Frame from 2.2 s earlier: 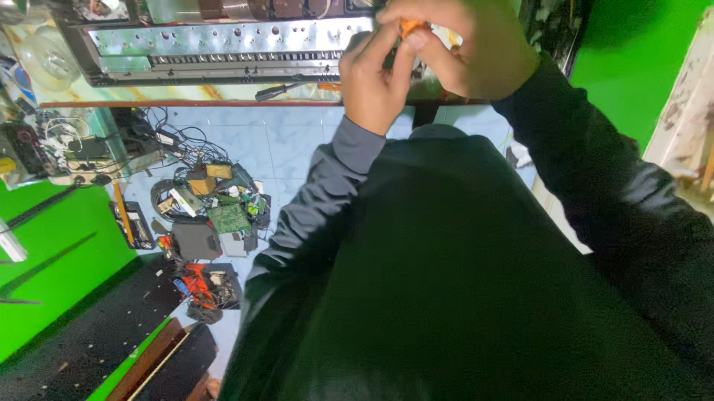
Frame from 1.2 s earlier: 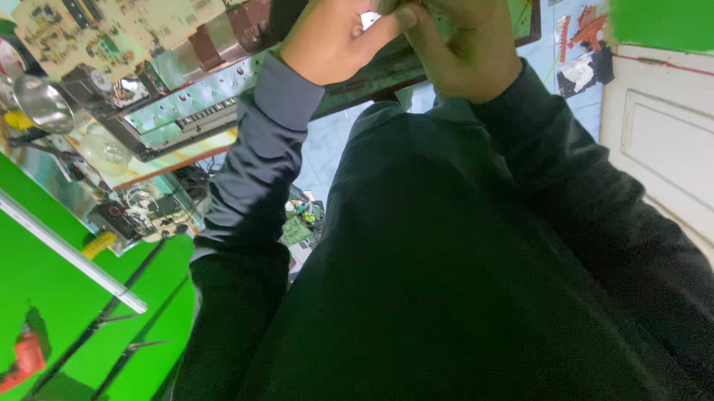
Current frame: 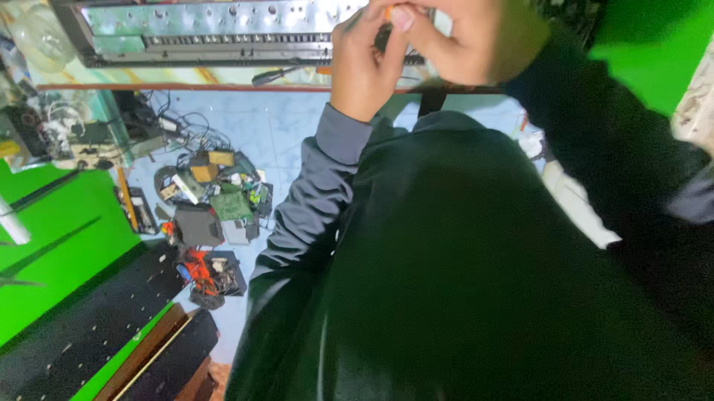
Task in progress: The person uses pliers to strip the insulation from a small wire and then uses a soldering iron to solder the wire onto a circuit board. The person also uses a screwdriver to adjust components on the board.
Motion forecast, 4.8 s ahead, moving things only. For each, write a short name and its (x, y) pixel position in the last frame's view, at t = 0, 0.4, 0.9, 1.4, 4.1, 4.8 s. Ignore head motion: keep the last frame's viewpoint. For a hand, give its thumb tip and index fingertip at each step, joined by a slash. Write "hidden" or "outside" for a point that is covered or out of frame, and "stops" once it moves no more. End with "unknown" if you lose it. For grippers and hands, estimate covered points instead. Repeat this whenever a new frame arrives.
orange and black screwdriver: (389, 14) outside hidden hidden outside outside
left hand: (407, 15)/(404, 1) outside outside outside outside outside
right hand: (402, 21)/(400, 11) outside outside outside outside outside

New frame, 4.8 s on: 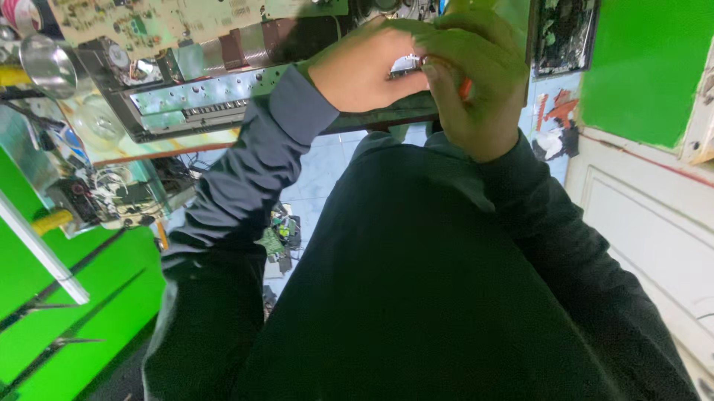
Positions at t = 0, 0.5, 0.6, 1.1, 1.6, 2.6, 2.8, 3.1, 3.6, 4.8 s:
orange and black screwdriver: (447, 54) (451, 56) (462, 46) (471, 28) (464, 14) (415, 55) (416, 60) (423, 65) (416, 60) (555, 104)
left hand: (428, 78)/(437, 59) (438, 71)/(436, 64) (453, 58)/(447, 48) (477, 37)/(474, 24) (485, 18)/(482, 2) (428, 66)/(438, 50) (428, 65)/(435, 49) (433, 76)/(438, 53) (427, 66)/(438, 44) (537, 102)/(557, 79)
right hand: (432, 64)/(429, 44) (459, 59)/(447, 55) (467, 55)/(464, 45) (484, 39)/(473, 31) (505, 12)/outside (464, 58)/(467, 43) (462, 48)/(464, 42) (466, 44)/(467, 30) (460, 51)/(464, 32) (460, 63)/(459, 47)

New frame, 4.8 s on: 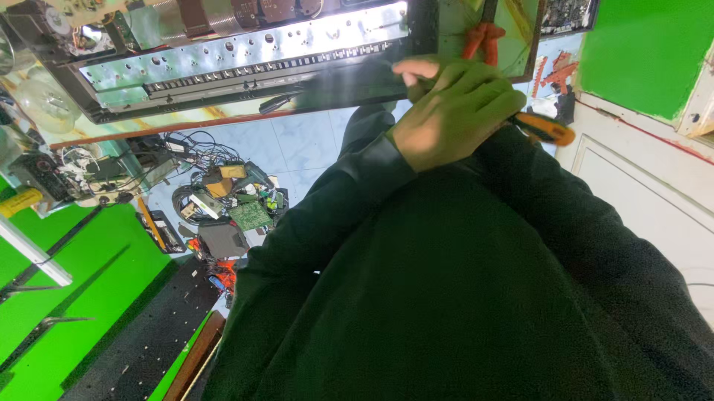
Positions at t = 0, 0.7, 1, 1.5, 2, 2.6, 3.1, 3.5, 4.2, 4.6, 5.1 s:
orange and black screwdriver: (519, 119) (508, 103) (502, 110) (507, 96) (510, 100) (490, 107) (464, 88) (485, 56) (463, 23) (524, 1) outside
left hand: (497, 118)/(516, 95) (410, 36)/(382, 27) (411, 34)/(382, 22) (408, 34)/(384, 3) (405, 29)/(390, 21) (412, 22)/(388, 13) (408, 27)/(388, 24) (444, 62)/(440, 11) (458, 33)/(468, 8) (523, 12)/outside (510, 21)/outside
right hand: (423, 65)/(421, 48) (441, 55)/(439, 44) (440, 56)/(437, 45) (439, 46)/(437, 40) (443, 52)/(439, 45) (437, 53)/(438, 41) (430, 60)/(434, 37) (516, 33)/(471, 13) (496, 12)/outside outside (541, 1)/outside

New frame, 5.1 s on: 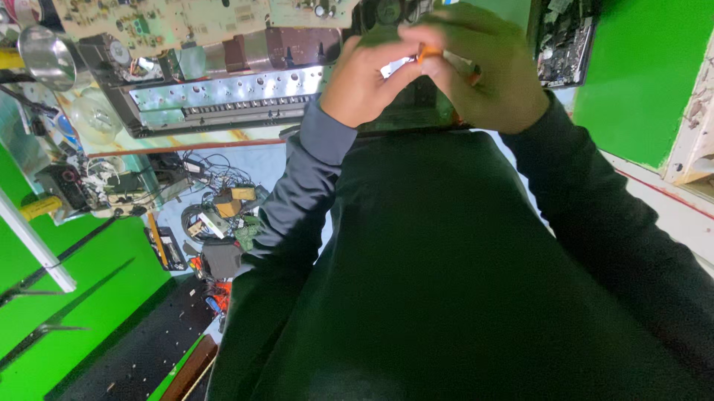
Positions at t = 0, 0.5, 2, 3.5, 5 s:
orange and black screwdriver: (428, 52) (435, 54) (437, 68) (429, 71) (434, 66)
left hand: (424, 70)/(424, 50) (429, 75)/(431, 52) (447, 80)/(437, 46) (425, 74)/(424, 45) (436, 83)/(436, 51)
right hand: (432, 56)/(415, 31) (463, 53)/(425, 40) (423, 76)/(430, 50) (443, 68)/(435, 58) (435, 78)/(444, 54)

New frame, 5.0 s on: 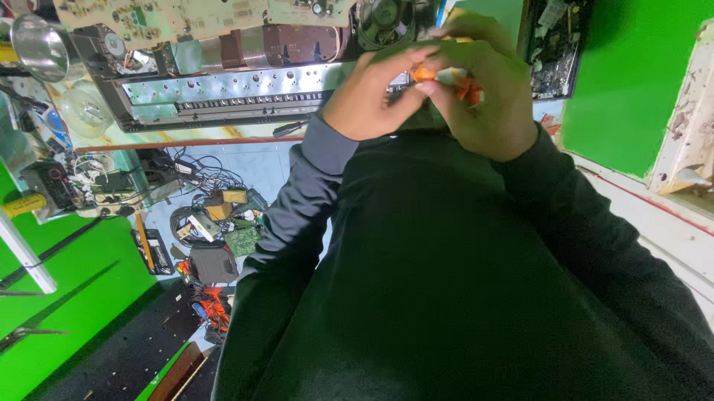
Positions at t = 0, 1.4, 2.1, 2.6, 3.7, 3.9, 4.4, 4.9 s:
orange and black screwdriver: (423, 74) (424, 87) (416, 73) (424, 70) (407, 81) (427, 54) (414, 69) (420, 70)
left hand: (425, 90)/(426, 60) (420, 88)/(418, 62) (424, 83)/(416, 46) (417, 87)/(423, 54) (426, 81)/(419, 37) (430, 78)/(431, 46) (415, 79)/(419, 52) (415, 84)/(424, 58)
right hand: (424, 85)/(432, 62) (429, 100)/(425, 86) (414, 80)/(424, 61) (413, 76)/(430, 50) (407, 105)/(405, 71) (430, 60)/(420, 37) (422, 74)/(410, 53) (438, 72)/(422, 58)

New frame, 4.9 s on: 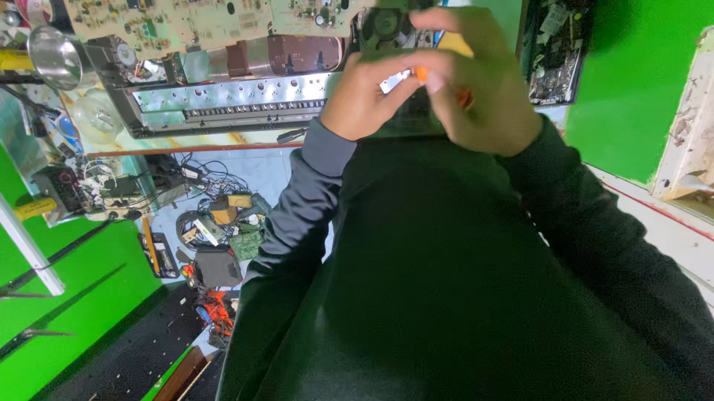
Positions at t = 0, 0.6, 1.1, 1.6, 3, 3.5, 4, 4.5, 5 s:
orange and black screwdriver: (419, 74) (427, 76) (433, 68) (427, 80) (486, 44) (488, 42) (490, 39) outside outside
left hand: (416, 87)/(424, 62) (429, 81)/(425, 33) (434, 83)/(432, 48) (436, 82)/(430, 67) (391, 80)/(390, 60) (395, 80)/(393, 67) (395, 77)/(394, 68) (404, 73)/(407, 62) (423, 76)/(423, 68)
right hand: (437, 76)/(420, 62) (413, 87)/(429, 55) (418, 78)/(421, 51) (430, 84)/(426, 42) (414, 70)/(407, 65) (413, 69)/(407, 62) (414, 71)/(409, 63) (414, 75)/(409, 66) (405, 98)/(403, 84)

